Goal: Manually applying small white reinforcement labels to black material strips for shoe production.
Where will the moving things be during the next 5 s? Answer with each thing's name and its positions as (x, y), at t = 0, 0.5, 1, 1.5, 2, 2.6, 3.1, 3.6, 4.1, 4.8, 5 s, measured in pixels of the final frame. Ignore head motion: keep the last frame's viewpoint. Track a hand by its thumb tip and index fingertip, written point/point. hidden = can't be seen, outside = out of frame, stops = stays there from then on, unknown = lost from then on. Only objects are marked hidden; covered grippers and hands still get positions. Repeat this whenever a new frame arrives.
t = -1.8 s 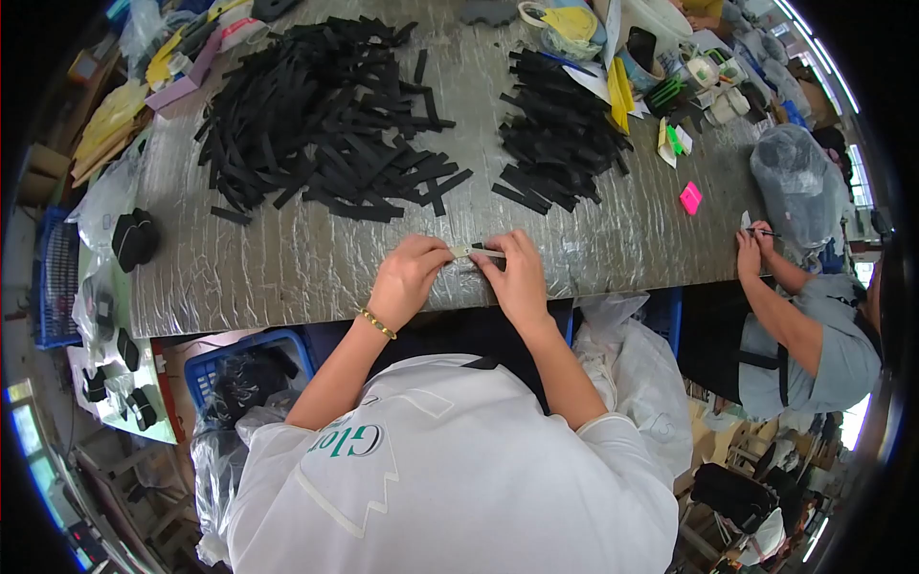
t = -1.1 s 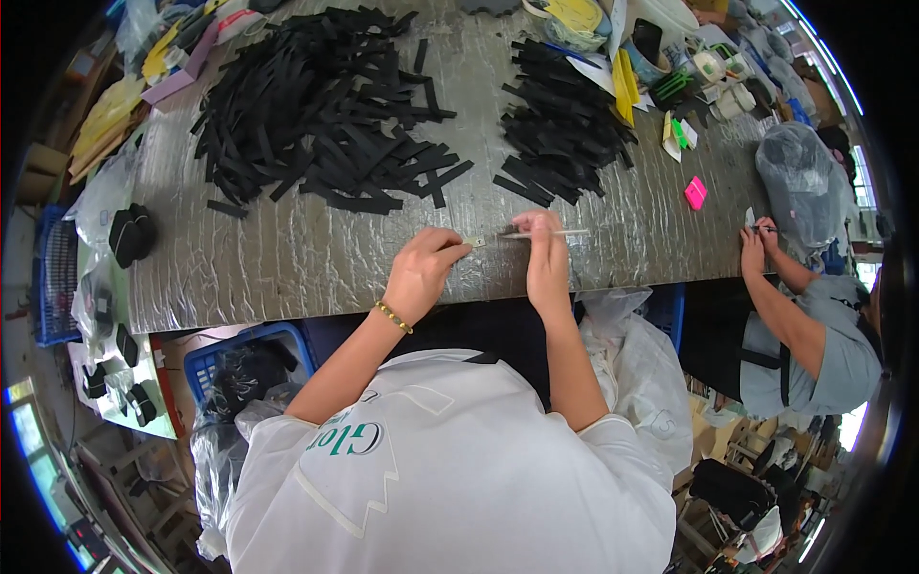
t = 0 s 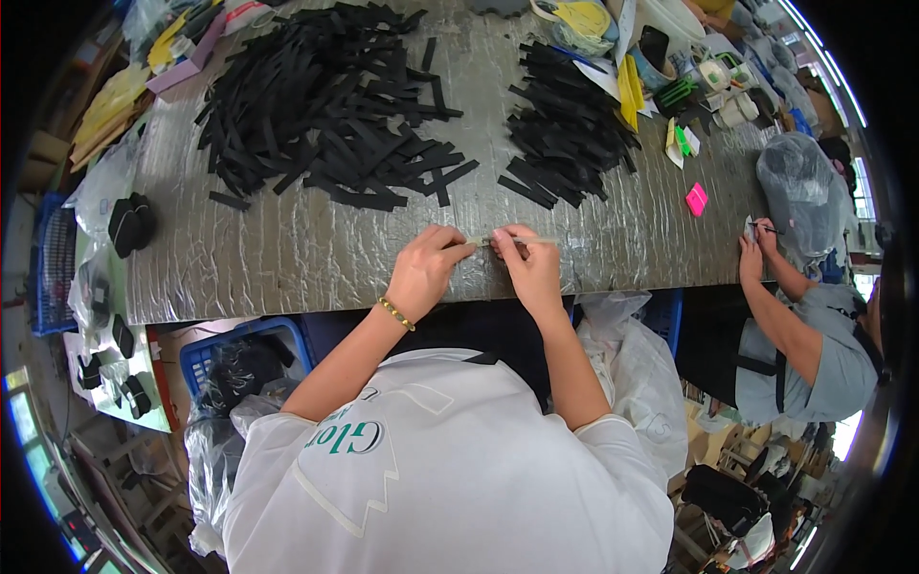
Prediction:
pale yellowish flat template strip: (469, 242) (464, 242) (470, 240) (452, 252) (462, 261) (388, 231) (451, 242) (462, 245) (473, 245) stops
thin white pen-like tool: (524, 240) (508, 244) (493, 232) (496, 241) (491, 277) (457, 236) (473, 269) (494, 261) (505, 258) (527, 246) (527, 246)
black material strip: (455, 174) (455, 174) (455, 174) (455, 174) (455, 174) (447, 201) (468, 252) (480, 243) stops
right hand: (495, 235)/(494, 237) (476, 243)/(474, 243) (497, 237)/(493, 227) (486, 246)/(485, 224) (505, 259)/(490, 239) (478, 227)/(462, 199) (469, 266)/(470, 247) (483, 256)/(497, 244) (496, 249)/(503, 245) stops

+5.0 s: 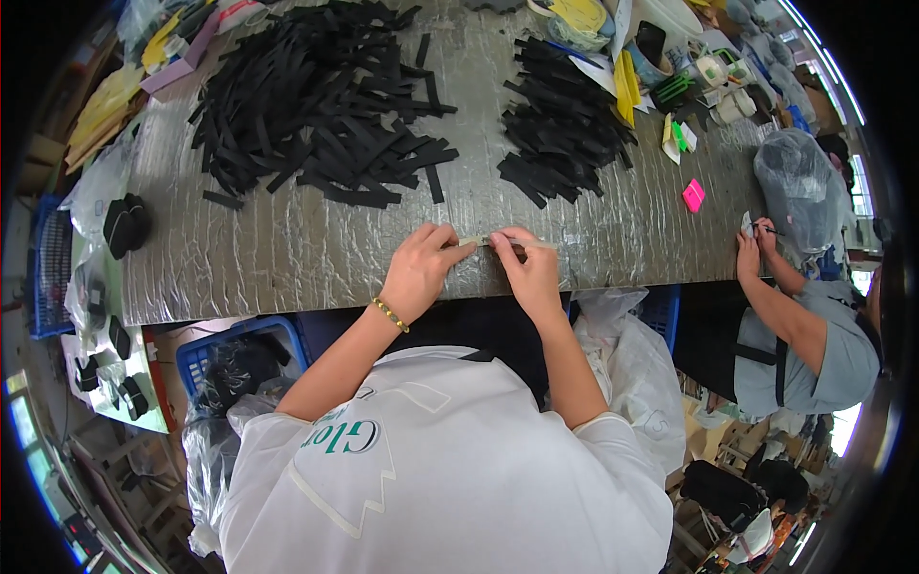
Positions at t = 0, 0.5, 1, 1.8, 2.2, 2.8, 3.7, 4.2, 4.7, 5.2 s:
pale yellowish flat template strip: (470, 241) (462, 244) (466, 241) (414, 230) (411, 248) (446, 241) (465, 236) stops
thin white pen-like tool: (523, 243) (505, 244) (487, 243) (520, 221) (443, 245) (481, 261) (490, 253) (521, 238) stops
black material strip: (478, 243) (466, 246) (468, 245) (522, 190) hidden hidden hidden hidden hidden hidden
black material strip: (434, 184) (434, 184) (434, 184) (434, 184) (447, 187) (464, 245) (476, 241) stops
left hand: (448, 261)/(472, 247) (453, 251)/(466, 219) (452, 250)/(464, 225) (408, 243)/(406, 230) (396, 256)/(391, 248) (438, 243)/(446, 238) (446, 254)/(460, 241) (446, 256)/(469, 242) stops
right hand: (495, 240)/(495, 238) (474, 246)/(472, 244) (485, 248)/(484, 236) (524, 217)/(530, 201) (454, 234)/(450, 211) (472, 256)/(477, 245) (479, 245)/(490, 241) (493, 235)/(491, 237) stops

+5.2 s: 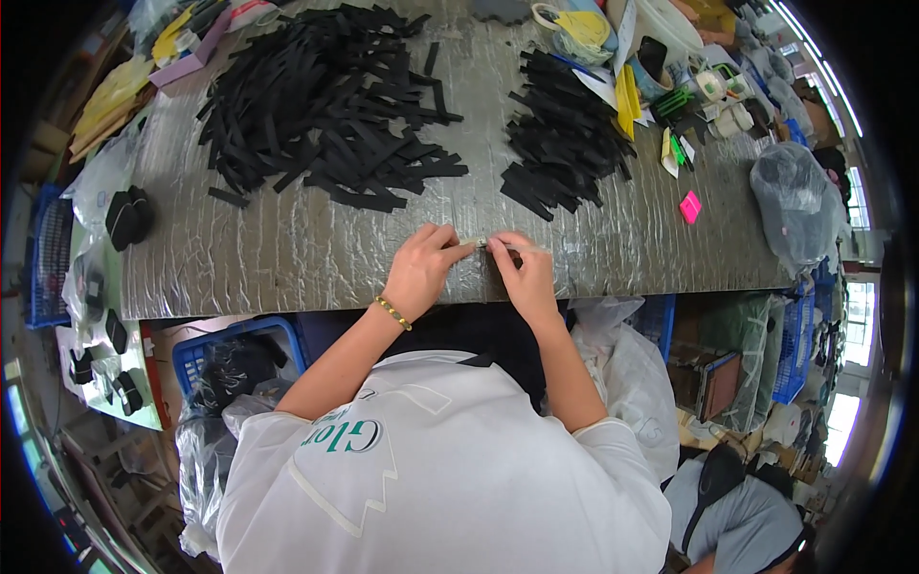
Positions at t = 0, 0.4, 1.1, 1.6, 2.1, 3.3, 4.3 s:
pale yellowish flat template strip: (471, 243) (460, 243) (466, 241) (354, 211) (370, 222) (467, 248) (466, 247)
thin white pen-like tool: (518, 247) (498, 245) (485, 243) (514, 233) (434, 279) (493, 259) (517, 246)
black material strip: (480, 244) (464, 247) (460, 249) (506, 198) hidden hidden hidden
black material strip: hidden hidden hidden hidden (398, 233) (477, 250) (474, 249)
left hand: (449, 261)/(471, 248) (451, 252)/(465, 219) (451, 254)/(458, 239) (349, 230)/(346, 219) (357, 236)/(356, 224) (445, 265)/(459, 253) (447, 269)/(468, 253)
right hand: (491, 244)/(491, 240) (469, 246)/(469, 244) (484, 250)/(479, 232) (503, 232)/(508, 213) (430, 270)/(424, 242) (480, 257)/(488, 251) (491, 244)/(491, 245)

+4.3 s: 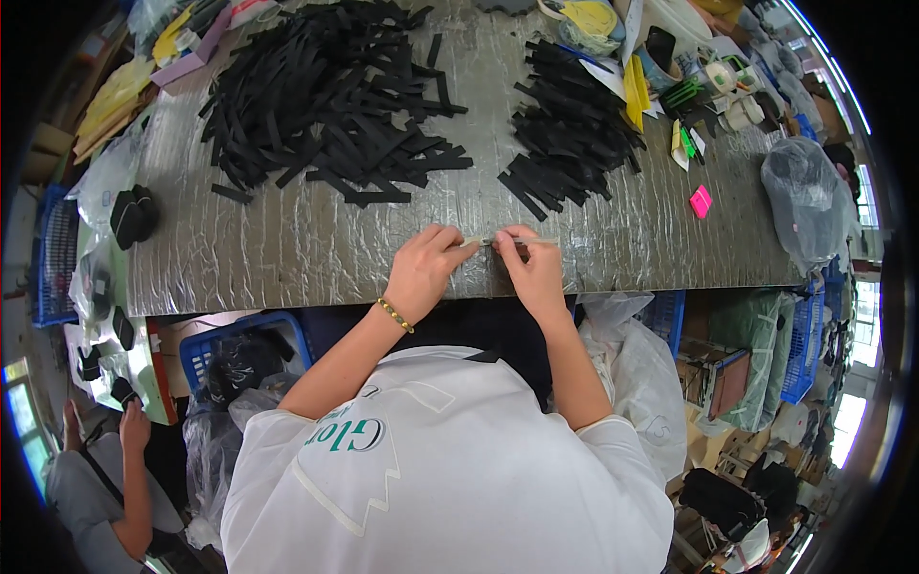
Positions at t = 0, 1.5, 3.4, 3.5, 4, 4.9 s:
thin white pen-like tool: (524, 240) (491, 240) (481, 276) (487, 260) (490, 268) (521, 243)
black material strip: (383, 197) (383, 197) (461, 247) (474, 246) stops
left hand: (454, 263)/(474, 247) (454, 250)/(461, 231) (441, 256)/(444, 248) (444, 259)/(449, 252) (448, 260)/(459, 252) (447, 265)/(470, 251)
right hand: (498, 237)/(498, 239) (489, 248)/(486, 230) (471, 268)/(475, 248) (473, 257)/(482, 243) (480, 256)/(487, 250) (494, 239)/(494, 241)

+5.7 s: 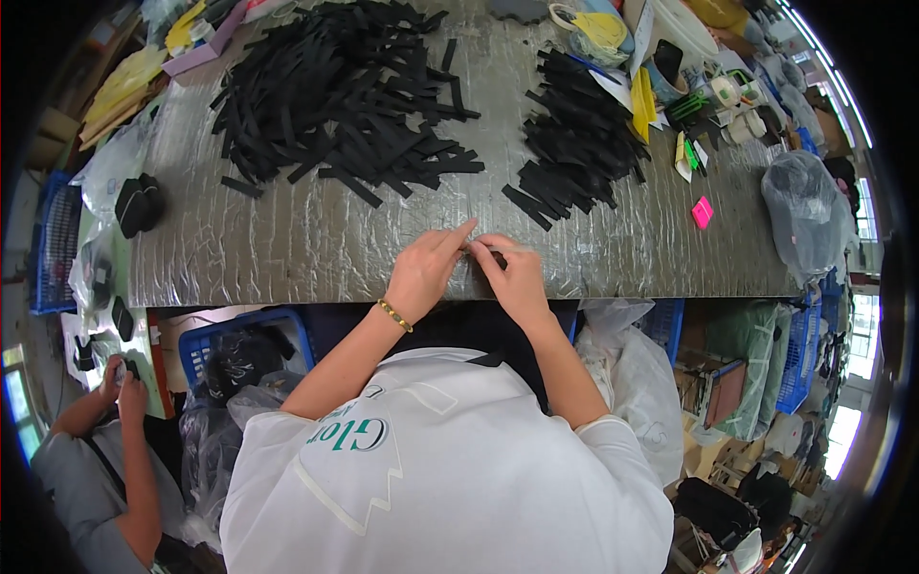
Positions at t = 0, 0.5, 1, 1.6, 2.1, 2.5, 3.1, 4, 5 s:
pale yellowish flat template strip: (468, 244) (470, 247) (404, 209) (335, 195) (422, 209) (463, 226) (455, 218) (488, 259) (491, 261)
thin white pen-like tool: (504, 248) (489, 247) (486, 274) (420, 188) (499, 228) (508, 274) (509, 245) (509, 286) (541, 266)
black material strip: hidden hidden hidden hidden (468, 211) (480, 236) (469, 239) (497, 264) (499, 263)
black material strip: hidden hidden hidden hidden (461, 210) (491, 222) stops
left hand: (459, 255)/(474, 222) (459, 256)/(471, 228) (391, 227)/(390, 218) (332, 216)/(326, 208) (409, 228)/(406, 218) (446, 242)/(448, 233) (438, 237)/(439, 227) (467, 276)/(480, 265) (465, 277)/(488, 268)
right hand: (475, 248)/(473, 246) (490, 254)/(485, 237) (491, 255)/(493, 234) (430, 183)/(431, 154) (492, 226)/(493, 207) (504, 251)/(509, 236) (494, 252)/(500, 236) (500, 270)/(510, 262) (511, 264)/(511, 262)

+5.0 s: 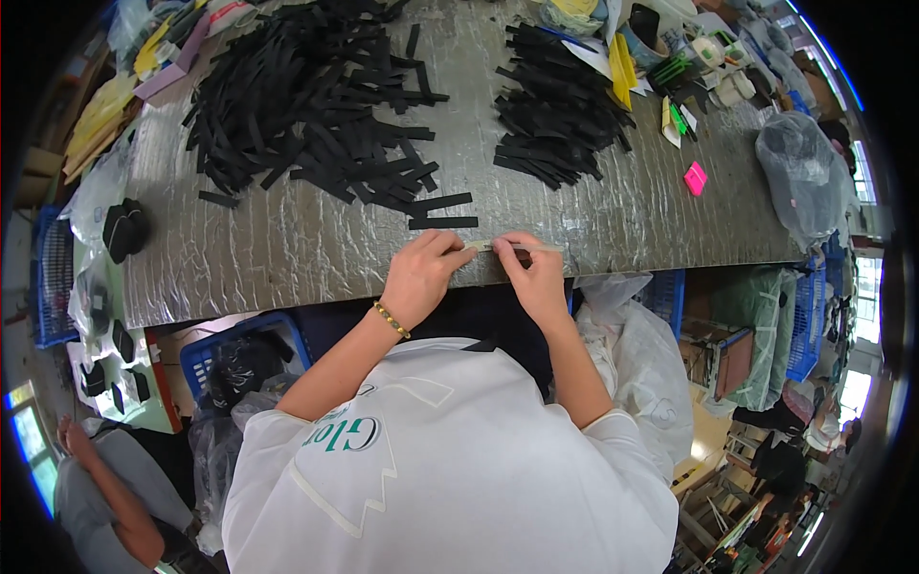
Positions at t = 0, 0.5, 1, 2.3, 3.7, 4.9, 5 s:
thin white pen-like tool: (528, 247) (523, 252) (500, 249) (521, 232) (486, 235) (521, 237) (518, 240)
black material strip: (484, 247) (479, 250) (467, 246) (520, 225) hidden hidden hidden
black material strip: (444, 222) (444, 222) (444, 222) (467, 232) (473, 238) stops
left hand: (450, 265)/(473, 253) (452, 257)/(472, 239) (456, 253)/(467, 227) (441, 253)/(451, 242) (443, 258)/(462, 242) stops
right hand: (496, 247)/(497, 245) (491, 252)/(491, 249) (476, 249)/(475, 247) (508, 234)/(521, 216) (481, 242)/(481, 224) (491, 235)/(491, 234) (487, 240)/(487, 238)

